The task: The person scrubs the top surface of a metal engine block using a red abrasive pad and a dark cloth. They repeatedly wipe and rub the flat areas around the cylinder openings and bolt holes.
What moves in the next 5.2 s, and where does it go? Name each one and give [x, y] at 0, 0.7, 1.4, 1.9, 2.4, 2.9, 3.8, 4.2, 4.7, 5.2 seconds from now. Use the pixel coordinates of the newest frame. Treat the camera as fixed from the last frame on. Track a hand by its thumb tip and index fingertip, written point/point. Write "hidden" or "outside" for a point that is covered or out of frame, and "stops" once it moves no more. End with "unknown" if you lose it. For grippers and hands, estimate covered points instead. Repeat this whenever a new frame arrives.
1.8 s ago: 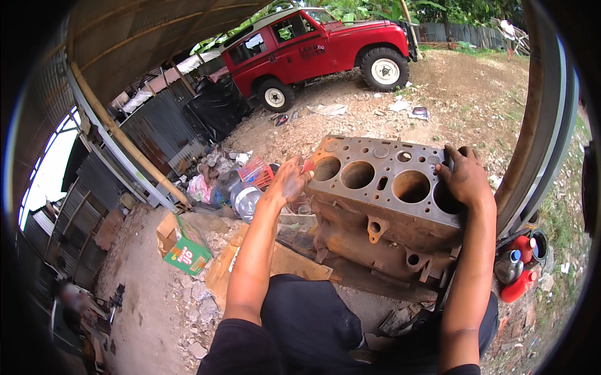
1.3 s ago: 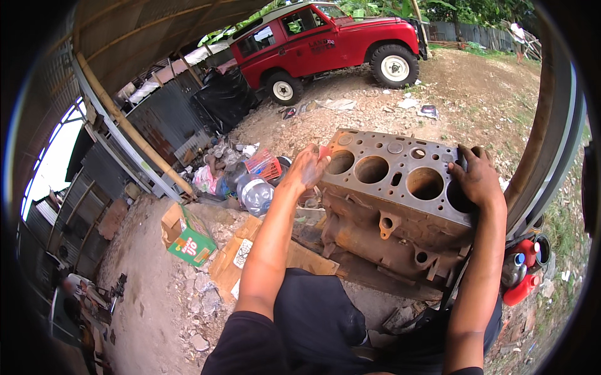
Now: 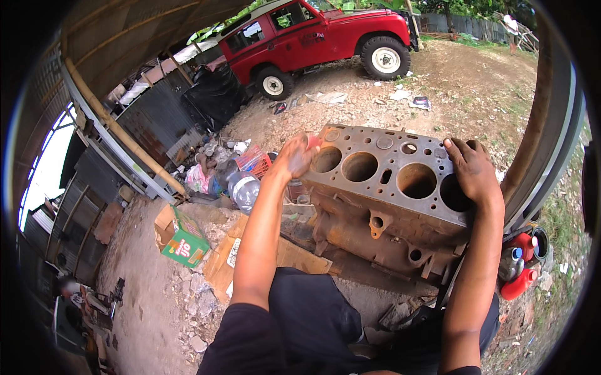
red abrasive pad: [314, 142] [308, 130] [320, 129] [321, 131] [320, 137] [326, 134] [320, 122] [318, 139] [321, 134] [324, 144]
left hand: [316, 147]/[303, 145] [316, 137]/[306, 136] [323, 134]/[311, 126] [323, 137]/[312, 137] [324, 142]/[316, 139] [333, 140]/[321, 141] [330, 128]/[318, 130] [322, 143]/[309, 148] [323, 141]/[308, 149] [323, 145]/[314, 145]
right hand: [446, 143]/[454, 142] [443, 144]/[453, 142] [447, 144]/[456, 142] [446, 147]/[456, 144] [448, 146]/[457, 142] [453, 146]/[460, 140] [449, 149]/[454, 140] [451, 150]/[457, 139] [448, 155]/[456, 138] [451, 151]/[459, 140]

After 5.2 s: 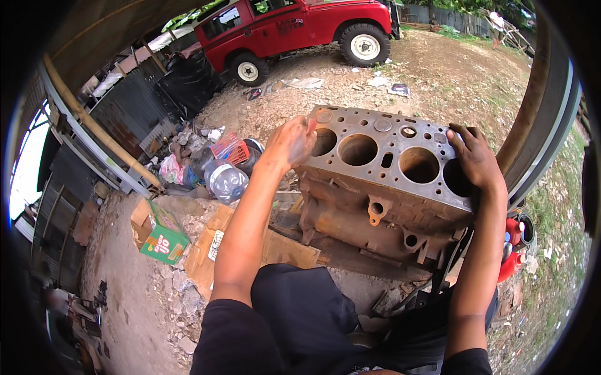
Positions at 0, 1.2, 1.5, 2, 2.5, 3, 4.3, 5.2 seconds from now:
red abrasive pad: [311, 127] [297, 119] [302, 120] [296, 114] [302, 105] [253, 164] [266, 151] [407, 122]
left hand: [311, 127]/[299, 128] [303, 122]/[292, 134] [307, 120]/[294, 135] [305, 116]/[296, 122] [309, 113]/[296, 122] [256, 151]/[267, 156] [254, 144]/[260, 138] [352, 138]/[343, 127]
right hand: [447, 135]/[452, 125] [445, 131]/[444, 124] [447, 132]/[444, 124] [441, 134]/[439, 124] [440, 131]/[447, 125] [447, 132]/[448, 123] [453, 117]/[454, 111] [398, 122]/[394, 120]

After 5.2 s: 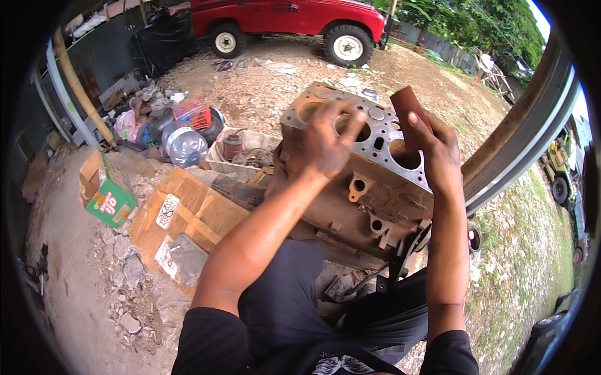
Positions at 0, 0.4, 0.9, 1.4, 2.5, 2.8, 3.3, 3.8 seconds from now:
red abrasive pad: [410, 114] [372, 114] [365, 110] [352, 106] [339, 113] [344, 112] [345, 115] [337, 117]
left hand: [360, 115]/[349, 104] [300, 107]/[294, 99] [306, 107]/[300, 100] [306, 112]/[299, 102] [301, 115]/[297, 99] stops
right hand: [406, 111]/[397, 110] [366, 112]/[359, 106] [359, 110]/[363, 102] [355, 117]/[354, 100] [346, 116]/[347, 107] [347, 116]/[347, 102] [346, 119]/[346, 98] [342, 121]/[344, 104]

